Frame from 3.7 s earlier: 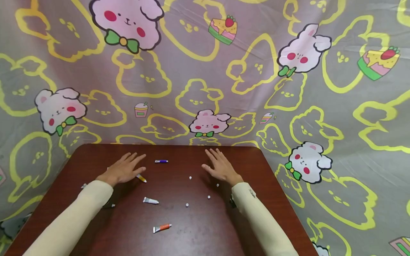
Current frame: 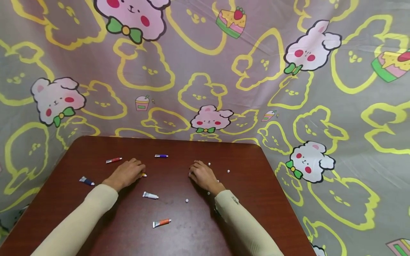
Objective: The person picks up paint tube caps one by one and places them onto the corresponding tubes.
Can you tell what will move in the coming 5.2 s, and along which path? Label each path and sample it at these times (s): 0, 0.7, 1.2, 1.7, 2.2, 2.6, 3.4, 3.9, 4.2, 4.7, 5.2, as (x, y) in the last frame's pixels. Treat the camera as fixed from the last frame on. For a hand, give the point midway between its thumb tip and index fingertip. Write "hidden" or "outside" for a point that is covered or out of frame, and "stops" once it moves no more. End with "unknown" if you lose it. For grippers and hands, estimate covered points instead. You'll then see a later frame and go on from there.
yellow paint tube: (143, 174) (149, 174) (156, 174) (160, 175) (165, 176) (166, 176) (168, 177) stops
small white tube cap: (190, 174) (189, 176) (189, 178) (188, 178) (186, 178) (184, 178) (180, 180) (179, 179) stops
left hand: (142, 175) (148, 175) (154, 176) (159, 176) (164, 177) (164, 177) (166, 179) (168, 179) stops
right hand: (189, 174) (189, 176) (189, 178) (188, 180) (186, 180) (185, 181) (180, 181) (178, 181) (177, 181) (176, 180) (175, 178)

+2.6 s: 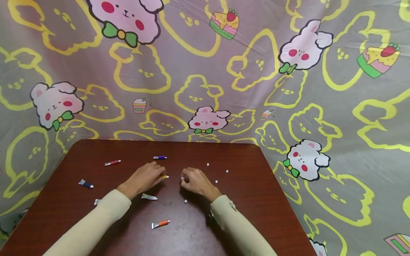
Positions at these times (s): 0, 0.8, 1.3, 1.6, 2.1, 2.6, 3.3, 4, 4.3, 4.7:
small white tube cap: (182, 178) (178, 180) (177, 180) (176, 179) (174, 179) (174, 178) stops
right hand: (183, 181) (178, 181) (176, 181) (175, 182) (174, 181) (173, 178) stops

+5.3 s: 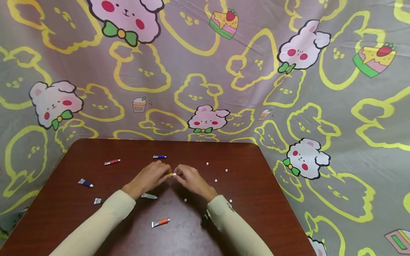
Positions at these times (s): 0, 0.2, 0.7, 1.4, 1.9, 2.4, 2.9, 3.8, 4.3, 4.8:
yellow paint tube: (170, 174) (170, 174) (170, 175) (171, 176) (170, 176) (170, 177) (167, 178) (162, 182) stops
small white tube cap: (175, 174) (174, 174) (175, 175) (175, 175) (175, 175) (175, 176) (172, 178) (166, 181) stops
left hand: (169, 176) (169, 176) (169, 176) (170, 177) (169, 178) (170, 179) (167, 179) (161, 183) (160, 184) (157, 186)
right hand: (174, 175) (174, 175) (174, 176) (174, 176) (174, 176) (174, 178) (177, 181) (181, 190) (182, 193) (184, 195)

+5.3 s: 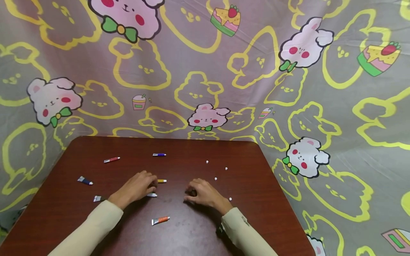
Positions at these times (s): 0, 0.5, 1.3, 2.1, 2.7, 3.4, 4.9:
white paint tube: (152, 195) (152, 195) (151, 194) (153, 194) (154, 192) (162, 190) (171, 189)
small white tube cap: (185, 198) (185, 198) (185, 198) (185, 197) (184, 195) (183, 193) (181, 189)
left hand: (155, 188) (152, 193) (150, 197) (150, 195) (151, 194) (160, 191) (167, 190)

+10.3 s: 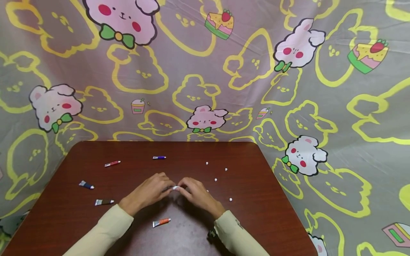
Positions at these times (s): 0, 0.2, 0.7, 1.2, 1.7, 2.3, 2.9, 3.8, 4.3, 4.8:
white paint tube: (174, 188) (174, 188) (174, 189) (173, 190) (171, 194) (163, 198) (161, 198) (161, 199) (161, 199) hidden
small white tube cap: (177, 187) (177, 187) (176, 189) (177, 189) (174, 193) (167, 197) (165, 198) (164, 198) (164, 198) hidden
left hand: (173, 189) (173, 189) (174, 191) (173, 192) (169, 195) (163, 199) (160, 200) (160, 200) (161, 202) (164, 214)
right hand: (177, 189) (177, 189) (178, 190) (177, 191) (181, 193) (187, 194) (194, 195) (203, 192) stops

